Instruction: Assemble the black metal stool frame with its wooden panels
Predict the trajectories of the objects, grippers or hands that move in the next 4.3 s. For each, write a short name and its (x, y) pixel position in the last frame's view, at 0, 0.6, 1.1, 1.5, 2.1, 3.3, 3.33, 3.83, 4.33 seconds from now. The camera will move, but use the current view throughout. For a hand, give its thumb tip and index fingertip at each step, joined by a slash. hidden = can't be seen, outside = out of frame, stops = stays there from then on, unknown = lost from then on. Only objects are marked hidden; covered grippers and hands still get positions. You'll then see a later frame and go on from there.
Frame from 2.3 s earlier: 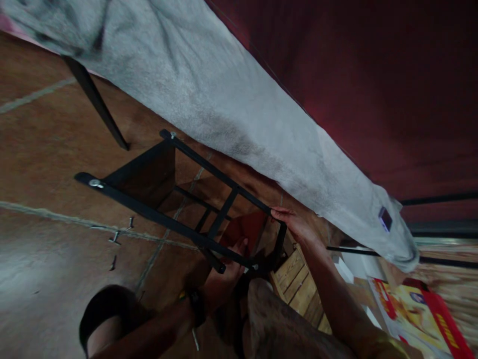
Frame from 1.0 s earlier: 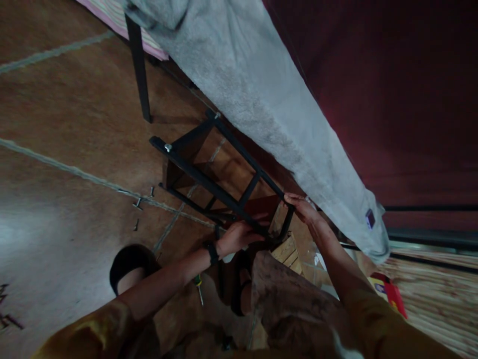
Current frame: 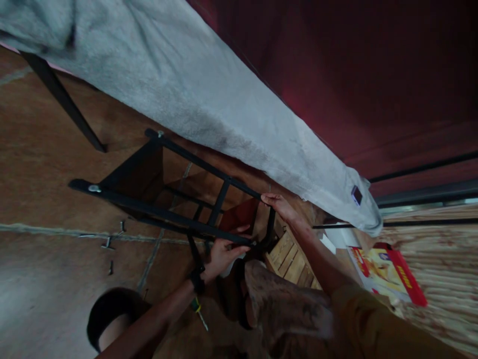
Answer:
black metal stool frame with wooden panels: (190, 202) (198, 193) (211, 202) (225, 208) (229, 207) (211, 210) (210, 210) (212, 209) (215, 213)
left hand: (248, 247)/(250, 240) (254, 242)/(257, 233) (249, 242)/(247, 239) (254, 244)/(255, 243) (257, 242)/(252, 242) (251, 250)/(258, 243) (252, 250)/(259, 242) (258, 251)/(258, 245) (264, 258)/(267, 256)
right hand: (261, 197)/(259, 202) (252, 192)/(248, 197) (259, 195)/(257, 203) (261, 198)/(258, 203) (262, 198)/(259, 204) (261, 198)/(260, 204) (261, 198)/(260, 204) stops

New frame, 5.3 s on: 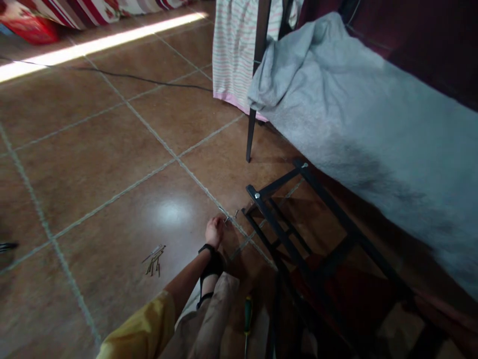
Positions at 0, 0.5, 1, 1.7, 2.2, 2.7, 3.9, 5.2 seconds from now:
black metal stool frame with wooden panels: hidden hidden (308, 237) (323, 241) (325, 242) (327, 243) (374, 274) (365, 271)
small silver screw: hidden (232, 211) (272, 228) (429, 295) (419, 284) (428, 290) (434, 295) hidden
left hand: (222, 221)/(224, 221) (234, 219)/(237, 217) (226, 232)/(225, 224) (436, 290)/(427, 278) (421, 283)/(417, 275) (431, 294)/(425, 287) (440, 299)/(426, 288) (446, 304)/(427, 293)

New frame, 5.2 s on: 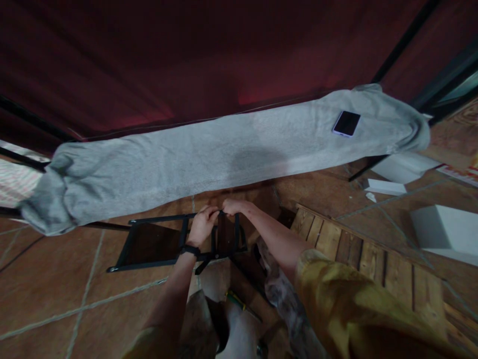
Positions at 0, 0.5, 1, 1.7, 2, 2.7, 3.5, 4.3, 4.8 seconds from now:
black metal stool frame with wooden panels: (179, 241) (179, 242) (181, 240) (180, 241) (181, 240) (181, 241) (185, 243) (179, 249) (178, 255)
left hand: (217, 212)/(218, 212) (219, 212)/(219, 214) (219, 213)/(219, 212) (220, 212)/(221, 212) (220, 213)/(219, 216) (221, 213)/(220, 215) (181, 266)/(189, 250) (176, 263)/(185, 262) (176, 264)/(184, 261)
right hand: (228, 215)/(227, 218) (228, 214)/(228, 218) (227, 213)/(228, 217) (226, 213)/(228, 217) (227, 214)/(230, 217) (228, 214)/(232, 217) (223, 213)/(217, 212) (216, 216)/(223, 212) (215, 219)/(222, 212)

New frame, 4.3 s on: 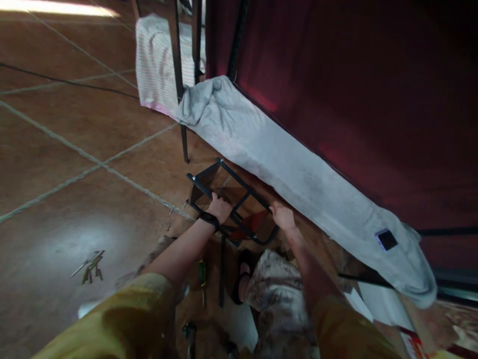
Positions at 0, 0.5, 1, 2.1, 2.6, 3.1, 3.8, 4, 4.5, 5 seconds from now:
right hand: (271, 208)/(273, 209) (271, 209)/(275, 210) (252, 235)/(257, 238) (271, 207)/(273, 211) (270, 209)/(271, 210) (272, 210)/(271, 211) (268, 203)/(274, 209) stops

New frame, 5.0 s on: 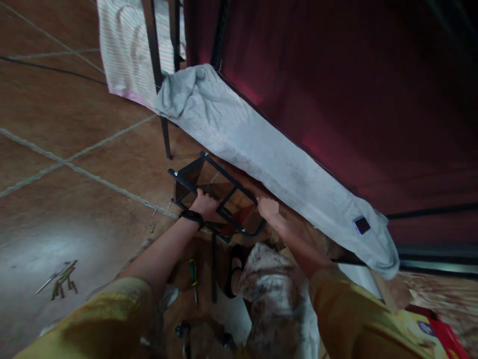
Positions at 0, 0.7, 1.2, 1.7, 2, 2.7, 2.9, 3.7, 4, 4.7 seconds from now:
left hand: (213, 207)/(215, 210) (211, 210)/(214, 208) (212, 203)/(214, 200) (219, 231)/(219, 220) (215, 218)/(215, 216) (217, 216)/(218, 214) (217, 216)/(219, 215) (214, 215)/(213, 217) stops
right hand: (258, 199)/(261, 202) (257, 203)/(258, 197) (238, 233)/(234, 228) (237, 232)/(234, 227) (237, 232)/(234, 228) (236, 232)/(232, 227) (235, 232)/(232, 226) (232, 230)/(231, 225) stops

